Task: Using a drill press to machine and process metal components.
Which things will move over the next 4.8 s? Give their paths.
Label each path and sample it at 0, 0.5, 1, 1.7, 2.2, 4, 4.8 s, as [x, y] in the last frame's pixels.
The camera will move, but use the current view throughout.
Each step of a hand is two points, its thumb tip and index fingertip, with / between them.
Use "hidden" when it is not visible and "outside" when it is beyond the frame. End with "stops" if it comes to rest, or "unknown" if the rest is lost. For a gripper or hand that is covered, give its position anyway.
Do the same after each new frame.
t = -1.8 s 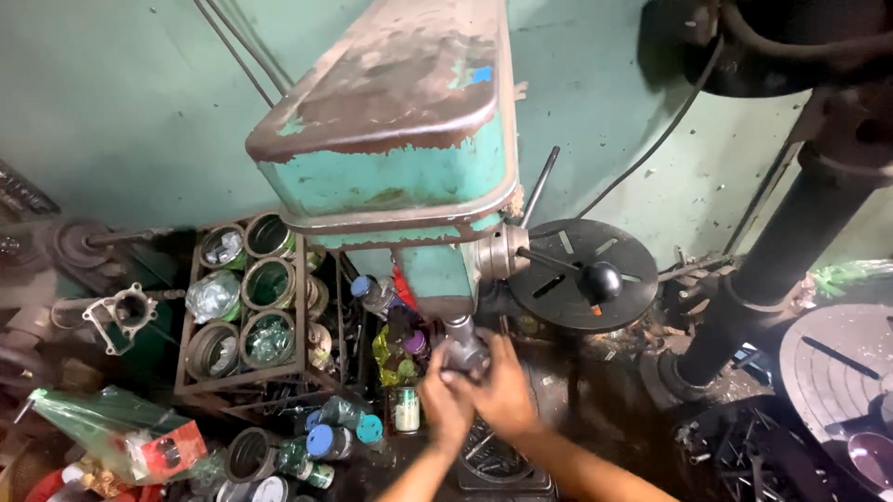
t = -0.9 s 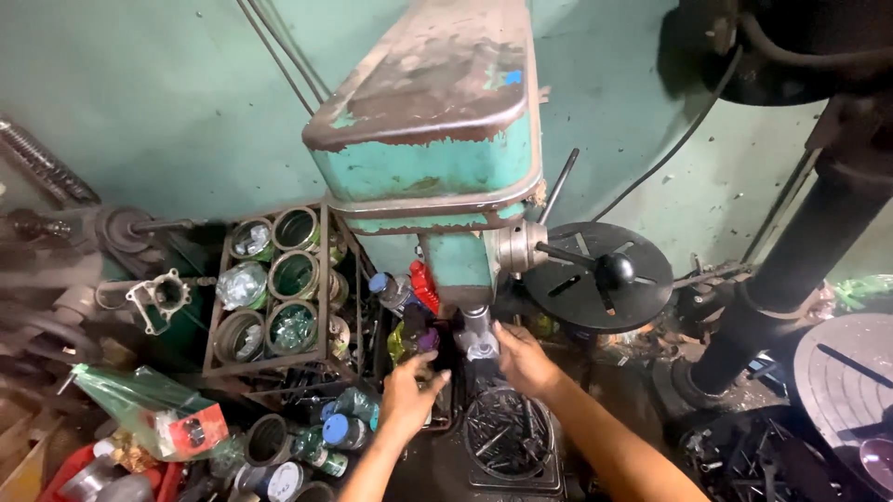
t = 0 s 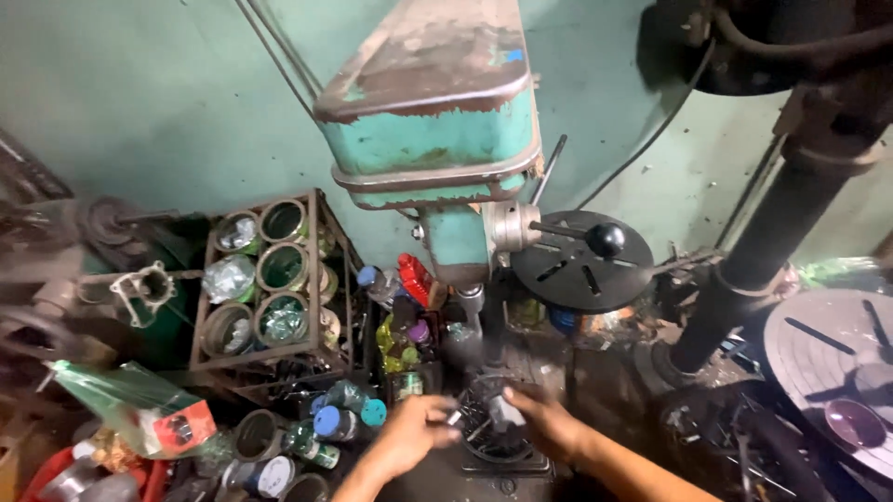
small aluminum piston: [505, 413] [552, 436] [554, 439] [516, 480] [511, 495] [417, 420] [465, 427]
short shiny piston pin: [453, 417] [524, 435] [528, 438] hidden hidden hidden hidden
left hand: [451, 436]/[454, 403] [524, 450]/[525, 429] [527, 453]/[529, 435] [489, 414]/[533, 454] [502, 434]/[536, 453] [397, 396]/[428, 403] [470, 409]/[470, 404]
right hand: [505, 390]/[491, 401] [555, 414]/[531, 415] [551, 421]/[534, 427] [503, 469]/[489, 464] [511, 466]/[494, 437] [480, 491]/[485, 474] [471, 461]/[474, 463]

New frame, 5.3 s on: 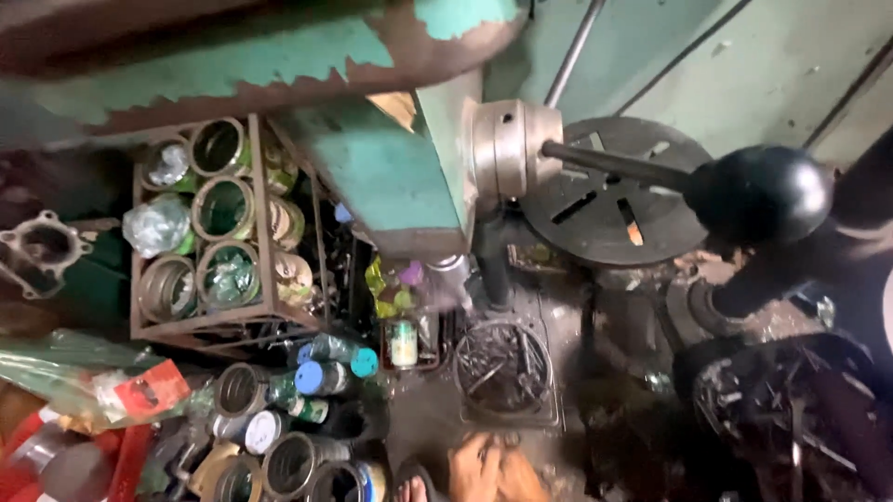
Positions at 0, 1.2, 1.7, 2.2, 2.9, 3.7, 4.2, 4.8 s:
small aluminum piston: hidden hidden hidden hidden [465, 436] [421, 463] [420, 477] outside
left hand: [499, 446]/[501, 437] [558, 462]/[551, 452] [573, 450]/[571, 444] outside [472, 448]/[475, 443] [407, 425]/[424, 424] [413, 439]/[427, 426] [440, 476]/[468, 470]
right hand: [489, 458]/[494, 452] [541, 458]/[533, 440] unknown

